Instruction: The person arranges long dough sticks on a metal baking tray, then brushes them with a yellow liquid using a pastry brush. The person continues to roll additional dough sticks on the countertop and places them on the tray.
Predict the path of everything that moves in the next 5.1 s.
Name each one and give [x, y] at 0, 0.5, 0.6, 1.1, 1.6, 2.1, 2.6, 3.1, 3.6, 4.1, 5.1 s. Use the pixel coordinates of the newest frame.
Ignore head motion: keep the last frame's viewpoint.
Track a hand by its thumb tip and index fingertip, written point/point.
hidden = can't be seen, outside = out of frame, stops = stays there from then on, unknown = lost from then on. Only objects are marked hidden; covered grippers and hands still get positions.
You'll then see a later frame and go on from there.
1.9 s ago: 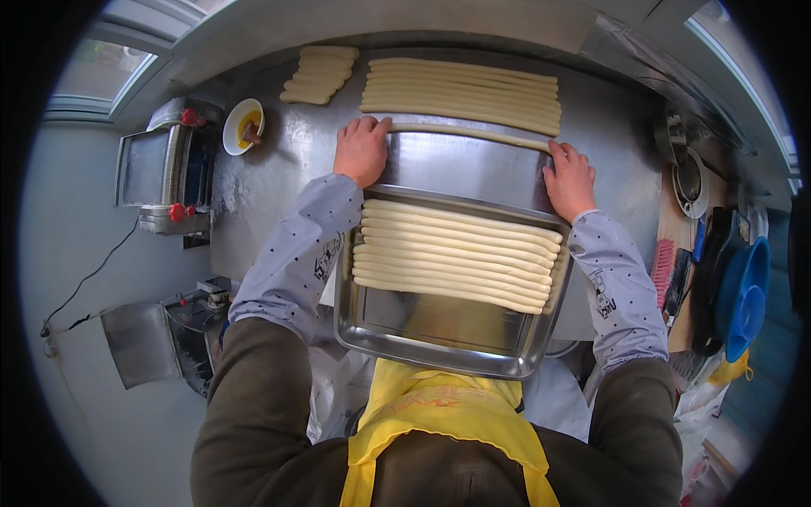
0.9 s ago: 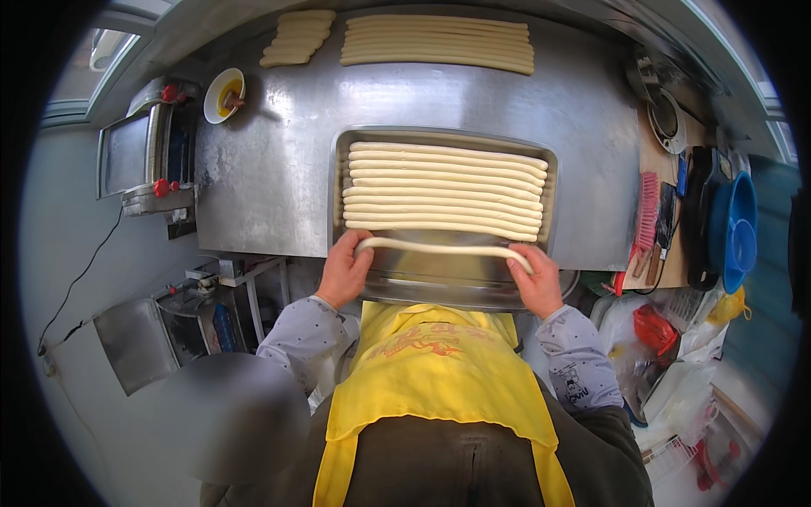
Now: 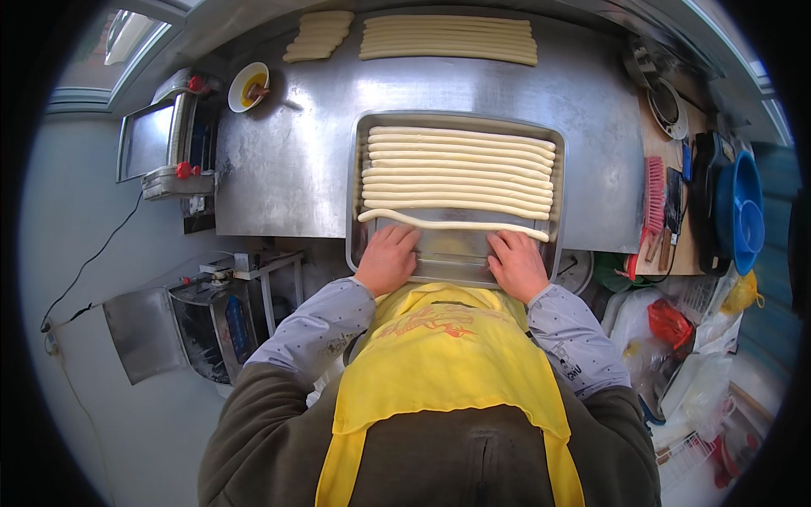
metal baking tray: [456, 196] [456, 196] [456, 196] [456, 196] [456, 196] [456, 196] [456, 196] [456, 196] [467, 184] [490, 169] [483, 158]
long dough stick: [452, 226] [455, 213] [456, 211] [459, 211] [455, 212] [457, 212] [456, 212] [456, 211] [486, 189] stops
left hand: [408, 251]/[414, 230] [451, 248]/[463, 227] [456, 244]/[468, 224] [387, 238]/[384, 220] [387, 234]/[382, 220] [387, 238]/[375, 213] [392, 243]/[385, 218] [386, 241]/[380, 218] [367, 208]/[359, 195] [388, 194]/[381, 186] [400, 74]/[411, 58]
right hand: [496, 255]/[496, 240] [485, 251]/[483, 228] [481, 247]/[480, 223] [517, 251]/[524, 235] [521, 248]/[528, 233] [521, 249]/[527, 231] [502, 250]/[500, 217] [528, 245]/[534, 226] [564, 210]/[573, 202] [584, 196]/[588, 191] [459, 77]/[452, 62]

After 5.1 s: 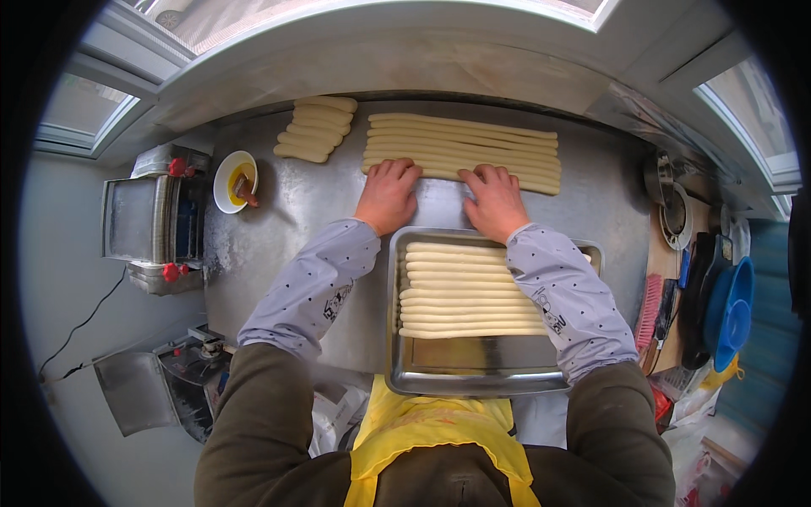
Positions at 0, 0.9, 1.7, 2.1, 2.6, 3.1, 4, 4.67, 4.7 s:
left hand: [406, 190]/[420, 172] [392, 188]/[399, 173] [409, 190]/[417, 169] [407, 189]/[416, 170] [402, 187]/[405, 156] [433, 189]/[441, 163] [414, 187]/[413, 146] [429, 191]/[433, 158] [424, 190]/[427, 156]
right hand: [471, 200]/[464, 178] [530, 201]/[521, 185] [509, 205]/[507, 178] [514, 201]/[512, 179] [519, 199]/[524, 168] [494, 195]/[496, 168] [521, 188]/[528, 161] [507, 189]/[509, 166] [512, 189]/[514, 166]

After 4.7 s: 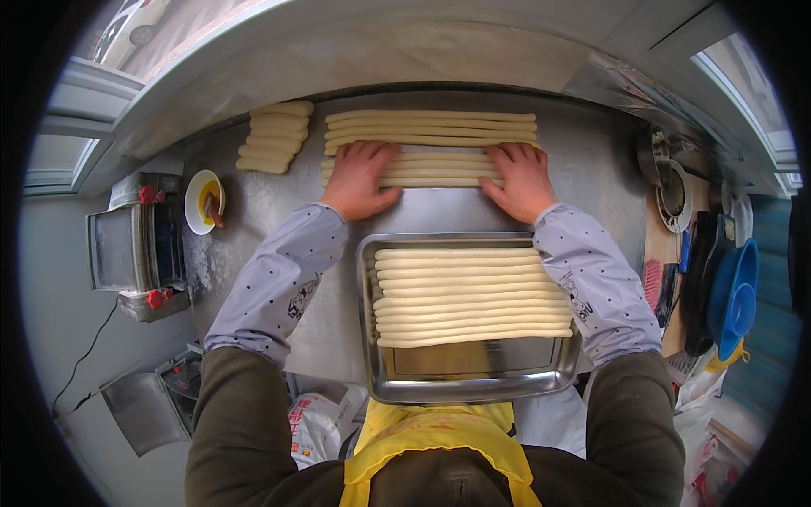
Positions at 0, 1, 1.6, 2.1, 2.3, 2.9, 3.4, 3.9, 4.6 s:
left hand: [392, 190]/[393, 153] [370, 171]/[359, 141] [388, 166]/[381, 133] [393, 154]/[384, 121] [404, 156]/[395, 123] [407, 147]/[398, 108] [366, 154]/[349, 117] [322, 175]/[325, 173] [327, 155]/[325, 159]
right hand: [489, 180]/[490, 155] [511, 166]/[516, 143] [496, 159]/[500, 138] [489, 151]/[492, 126] [482, 149]/[487, 127] [489, 142]/[495, 114] [510, 153]/[524, 120] [539, 175]/[538, 177] [535, 159]/[538, 166]

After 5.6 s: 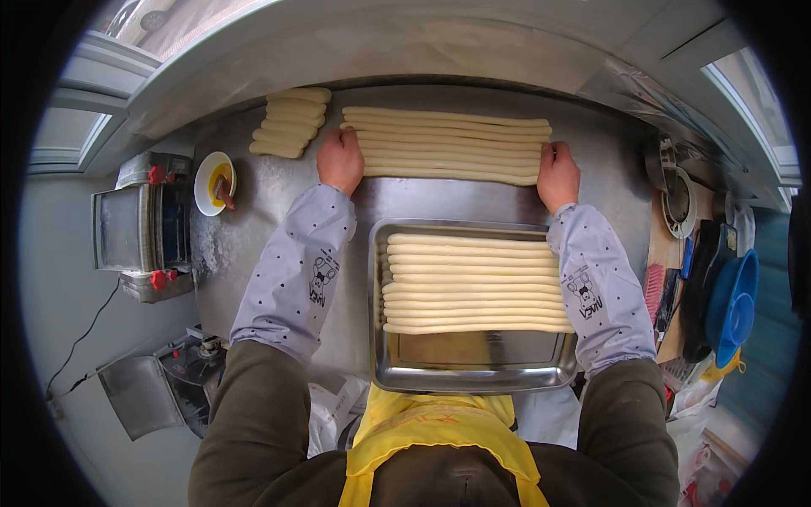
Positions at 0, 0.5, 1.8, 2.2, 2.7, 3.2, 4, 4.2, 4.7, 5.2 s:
bunch of long dough sticks: [449, 156] [450, 159] [485, 359] [483, 355] [481, 343] [481, 343] [479, 339] stops
left hand: [349, 129]/[343, 132] [358, 128]/[352, 130] [387, 332]/[386, 327] [394, 340]/[395, 336] [395, 326]/[393, 323] [396, 327]/[394, 325] [398, 325]/[390, 321] stops
right hand: [542, 143]/[549, 148] [537, 144]/[546, 144] [566, 332]/[570, 321] [562, 338]/[566, 326] [559, 327]/[565, 320] [558, 331]/[564, 321] [554, 330]/[559, 328] [554, 327]/[559, 326] [540, 348]/[565, 326] [532, 348]/[562, 322]

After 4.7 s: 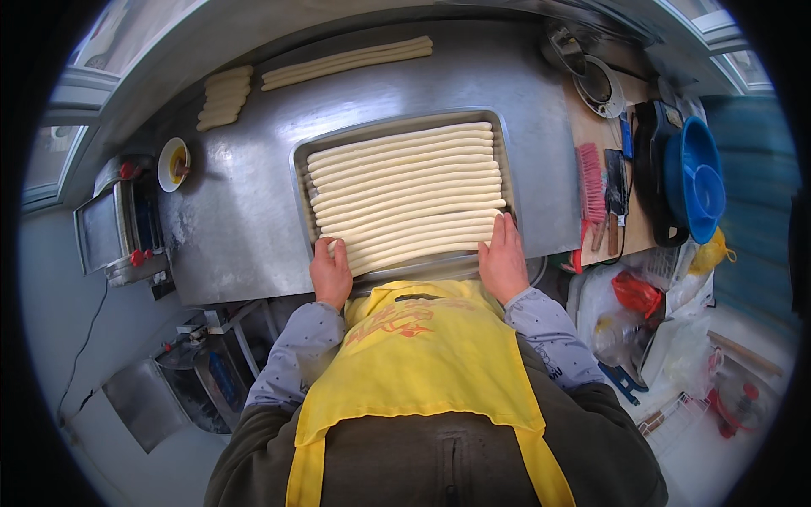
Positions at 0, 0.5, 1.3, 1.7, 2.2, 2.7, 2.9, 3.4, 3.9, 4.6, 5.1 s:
long dough stick: [346, 65] [346, 65] [346, 65] [346, 65] [346, 65] [346, 65] [346, 65] [346, 65] [346, 65] [345, 69] [391, 207]
left hand: [340, 240]/[335, 240] [341, 240]/[333, 239] [339, 244]/[330, 240] [352, 272]/[343, 252] [367, 288]/[362, 269] [364, 284]/[356, 268] [366, 286]/[360, 272] [354, 282]/[349, 271] [268, 101]/[263, 100] [298, 90]/[293, 90] [329, 233]/[325, 227]
right hand: [482, 241]/[501, 214] [473, 242]/[498, 212] [472, 245]/[484, 212] [472, 248]/[484, 213] [474, 249]/[477, 219] [494, 245]/[490, 220] [494, 246]/[494, 222] [484, 225]/[489, 208] [452, 65]/[456, 66] [418, 61]/[421, 61] [474, 196]/[474, 187]

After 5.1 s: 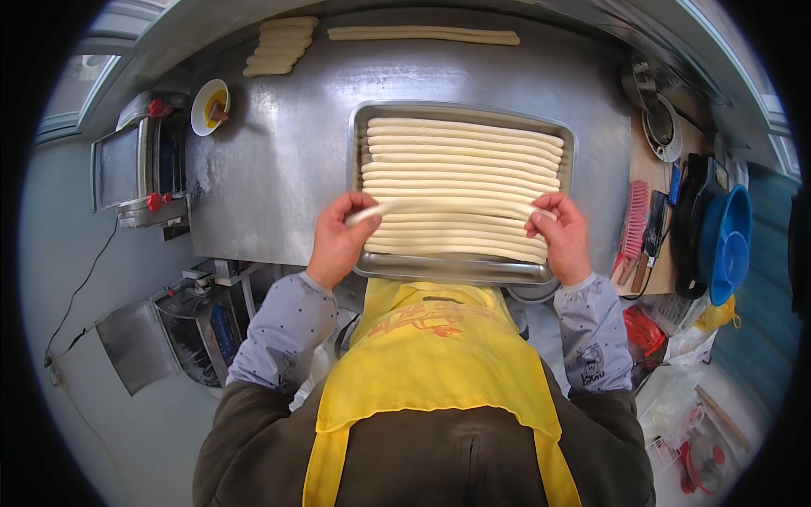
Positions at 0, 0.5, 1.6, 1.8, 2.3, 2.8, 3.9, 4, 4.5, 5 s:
long dough stick: [452, 205] [457, 259] [455, 249] stops
white bowl: [210, 108] [210, 108] [210, 108] [210, 108] [210, 108] [210, 108] [210, 108] [210, 108] [216, 108] [231, 110]
wooden pastry brush: [219, 114] [219, 114] [219, 114] [219, 114] [219, 114] [219, 114] [219, 114] [219, 114] [230, 114] [242, 117]
left hand: [378, 216]/[375, 208] [380, 261]/[379, 255] [429, 253]/[412, 236] [396, 253]/[381, 237] [416, 206]/[406, 166] [407, 195]/[387, 156] [338, 160]/[328, 141] [324, 152]/[316, 139] [218, 130]/[225, 126] [237, 133]/[243, 129]
right hand: [532, 211]/[533, 201] [528, 271]/[529, 263] [477, 255]/[494, 235] [502, 256]/[518, 238] [513, 247]/[525, 231] [519, 245]/[527, 229] [570, 222]/[574, 202] [571, 221]/[575, 202] [574, 213]/[582, 197] [558, 188]/[566, 172]

